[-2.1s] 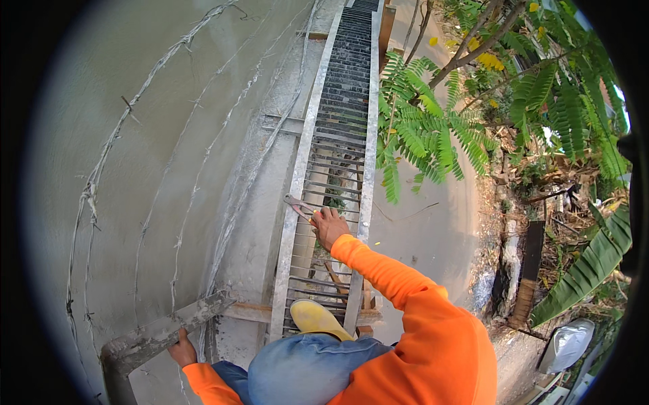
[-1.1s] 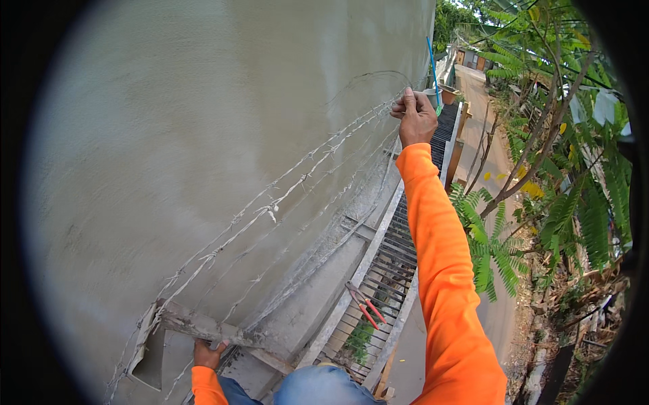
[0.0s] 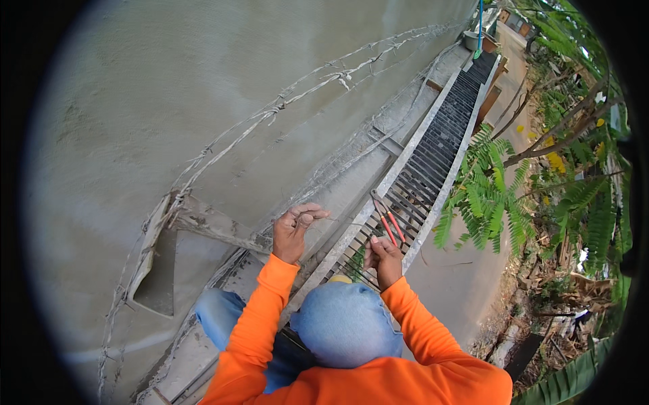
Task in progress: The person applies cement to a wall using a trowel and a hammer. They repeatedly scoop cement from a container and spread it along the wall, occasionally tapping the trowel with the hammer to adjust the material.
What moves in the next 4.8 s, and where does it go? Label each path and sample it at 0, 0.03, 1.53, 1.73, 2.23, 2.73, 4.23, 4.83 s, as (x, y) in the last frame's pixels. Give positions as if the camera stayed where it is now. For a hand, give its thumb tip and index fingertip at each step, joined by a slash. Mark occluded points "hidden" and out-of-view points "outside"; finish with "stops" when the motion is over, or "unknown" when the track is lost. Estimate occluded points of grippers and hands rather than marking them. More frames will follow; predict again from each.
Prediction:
red-handled pincers: (386, 217) (386, 217) (386, 217) (386, 217) (386, 217) (386, 217) (388, 194) (341, 226)
thin tie wire: (345, 221) (344, 223) (330, 231) (330, 234) (336, 240) (329, 252) (310, 221) (314, 228)
left hand: (307, 215)/(317, 208) (305, 213)/(315, 208) (325, 230)/(334, 234) (325, 235)/(332, 240) (333, 244)/(336, 250) (325, 251)/(325, 250) (301, 224)/(305, 229) (307, 227)/(313, 236)
right hand: (374, 238)/(367, 246) (376, 239)/(369, 248) (346, 229)/(334, 222) (346, 234)/(338, 228) (344, 240)/(339, 231) (332, 243)/(331, 255) (389, 204)/(378, 197) (361, 235)/(342, 221)

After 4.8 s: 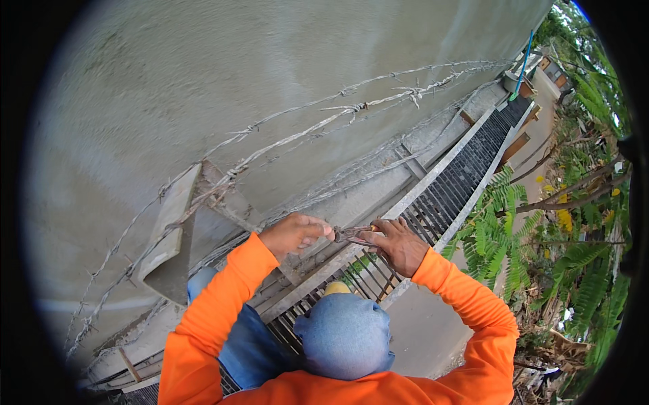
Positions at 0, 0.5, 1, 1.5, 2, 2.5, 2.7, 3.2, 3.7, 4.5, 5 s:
red-handled pincers: (361, 236) (381, 274) (375, 277) (370, 286) (362, 276) (394, 234) (392, 235) (395, 243) stops
thin tie wire: (335, 233) (338, 256) (338, 260) (343, 274) (340, 261) (270, 274) (281, 248) (295, 242) hidden hidden hidden
loose barbed wire strand: (360, 174) (360, 174) (360, 174) (360, 174) (360, 174) (360, 174) (360, 174) (360, 174) (338, 182) (353, 148) (333, 157)
left hand: (329, 230)/(331, 240) (329, 260)/(337, 255) (323, 266)/(338, 256) (329, 281)/(339, 274) (332, 271)/(341, 263) (267, 221)/(274, 224) (273, 220)/(279, 220) (286, 241)/(284, 233) (246, 255)/(238, 238) (223, 225)/(220, 211) (227, 221)/(225, 215)
right hand: (377, 249)/(363, 231) (383, 288)/(382, 277) (382, 286)/(374, 287) (377, 304)/(392, 301) (366, 293)/(383, 290) (386, 245)/(401, 245) (386, 247)/(403, 245) (308, 243)/(307, 243) (291, 201)/(291, 201) (297, 182)/(294, 182) (264, 230)/(261, 235)

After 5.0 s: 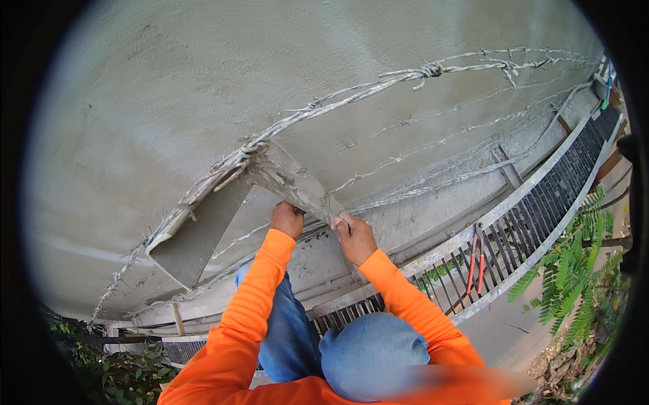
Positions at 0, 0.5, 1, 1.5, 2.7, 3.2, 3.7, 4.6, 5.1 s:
left hand: (303, 205)/(302, 199) (300, 204)/(305, 195) (302, 199)/(310, 185) (306, 201)/(313, 190) (310, 197)/(318, 191) (303, 197)/(313, 191) (313, 212)/(320, 194) (320, 216)/(324, 196) (322, 223)/(322, 198)
right hand: (339, 221)/(336, 225) (337, 223)/(333, 229) (341, 224)/(336, 230) (341, 224)/(337, 231) (323, 205)/(323, 208) (333, 178)/(322, 206) (330, 193)/(322, 202) (344, 204)/(337, 196) (327, 199)/(337, 201)

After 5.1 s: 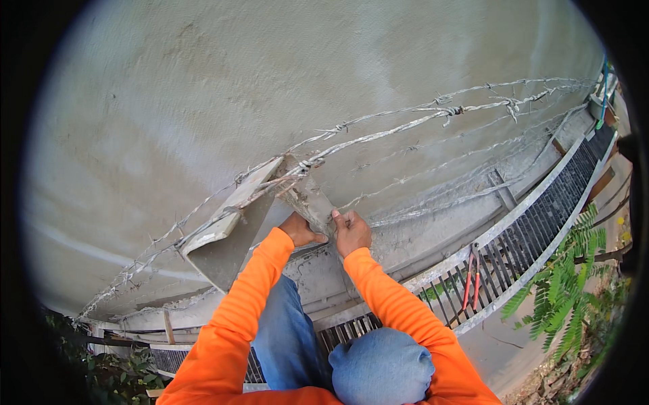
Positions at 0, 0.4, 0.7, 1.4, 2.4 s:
red-handled pincers: (473, 276) (476, 259) (451, 260) (367, 256) (361, 224)
loose barbed wire strand: (431, 169) (399, 183) (242, 252) (425, 172) (239, 248)
left hand: (327, 240)/(327, 216) (341, 232)/(336, 210) (347, 225)/(339, 206) (342, 230)/(333, 212) (354, 220)/(345, 196)
right hand: (333, 217)/(341, 219) (465, 264)/(482, 252) (441, 251)/(450, 235) (376, 255)/(376, 247) (375, 222)/(380, 209)

